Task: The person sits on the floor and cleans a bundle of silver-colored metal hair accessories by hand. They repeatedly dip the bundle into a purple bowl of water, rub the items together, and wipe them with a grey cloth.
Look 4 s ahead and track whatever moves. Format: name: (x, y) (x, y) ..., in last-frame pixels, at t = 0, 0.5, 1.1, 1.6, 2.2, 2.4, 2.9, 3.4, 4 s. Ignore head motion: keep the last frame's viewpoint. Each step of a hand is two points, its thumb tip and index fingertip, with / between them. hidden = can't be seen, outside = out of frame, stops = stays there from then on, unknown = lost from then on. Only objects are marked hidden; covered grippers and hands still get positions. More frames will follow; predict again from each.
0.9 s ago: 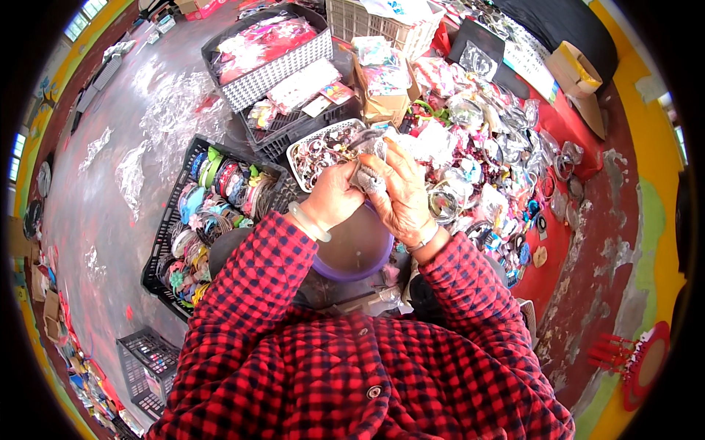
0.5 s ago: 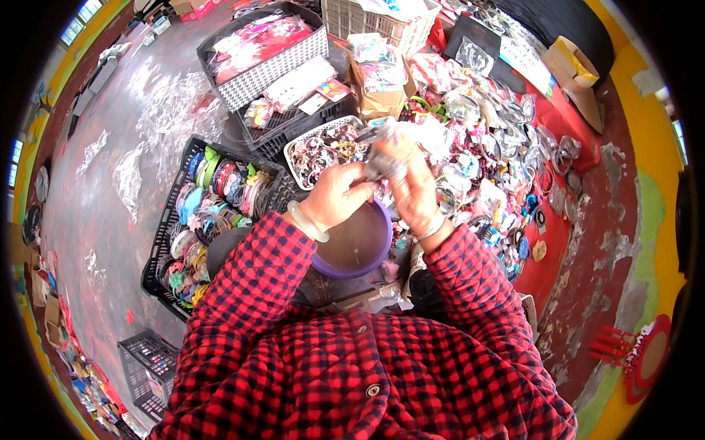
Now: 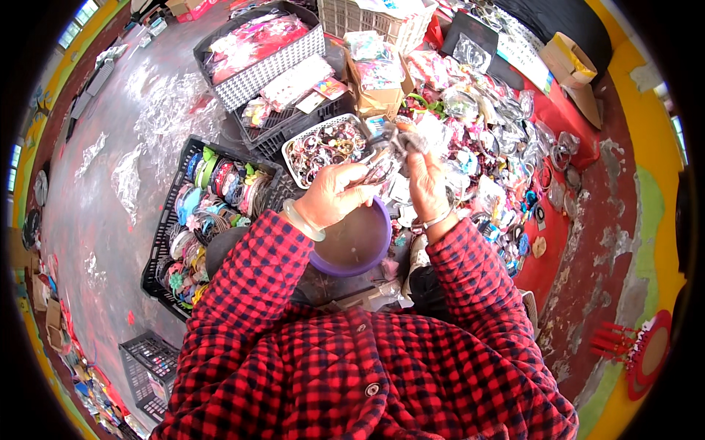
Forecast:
bundle of silver metal headbands: (381, 163) (385, 165) (383, 168) (384, 179) (372, 190) (379, 189) (385, 182) (379, 156) (368, 139)
grey cloth: (409, 141) (413, 140) (418, 141) (412, 154) (376, 171) (386, 163) (408, 149) (450, 149) (384, 178)
left hand: (372, 187)/(376, 188) (373, 192)/(374, 195) (368, 193)/(369, 197) (370, 193)/(376, 199) (376, 203)/(373, 210) (370, 204)/(372, 206) (367, 208)/(376, 200) (361, 186)/(369, 183) (364, 179)/(369, 176)
right hand: (407, 148)/(398, 130) (417, 139)/(401, 130) (416, 139)/(404, 129) (405, 155)/(399, 152) (375, 176)/(382, 175) (393, 161)/(388, 165) (406, 149)/(402, 157) (483, 129)/(460, 122) (396, 170)/(382, 130)

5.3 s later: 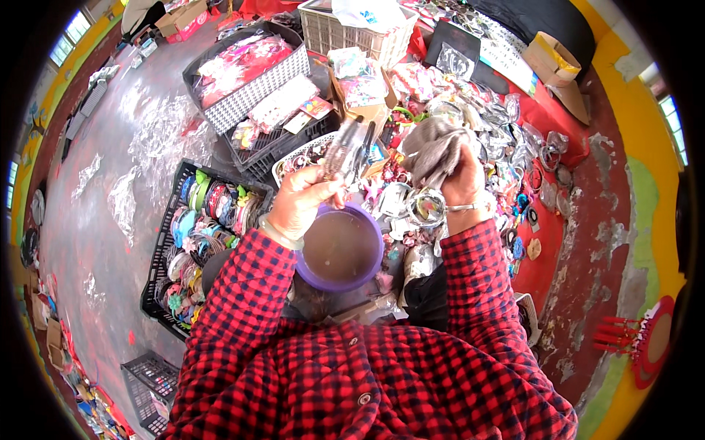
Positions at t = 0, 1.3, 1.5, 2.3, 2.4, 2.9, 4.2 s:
bundle of silver metal headbands: (351, 154) (364, 191) (362, 190) (341, 162) (343, 163) (370, 187) (234, 211)
grey cloth: (434, 150) (397, 179) (393, 188) (407, 160) (398, 163) (391, 176) (427, 171)
left hand: (335, 183)/(342, 183) (352, 189)/(363, 195) (346, 185)/(359, 190) (312, 165)/(325, 166) (313, 168)/(325, 169) (337, 191)/(350, 193) (221, 209)/(222, 189)
right hand: (463, 139)/(448, 123) (395, 158)/(394, 157) (401, 152)/(401, 155) (432, 138)/(418, 134) (417, 146)/(402, 141) (385, 163)/(385, 153) (451, 145)/(442, 145)

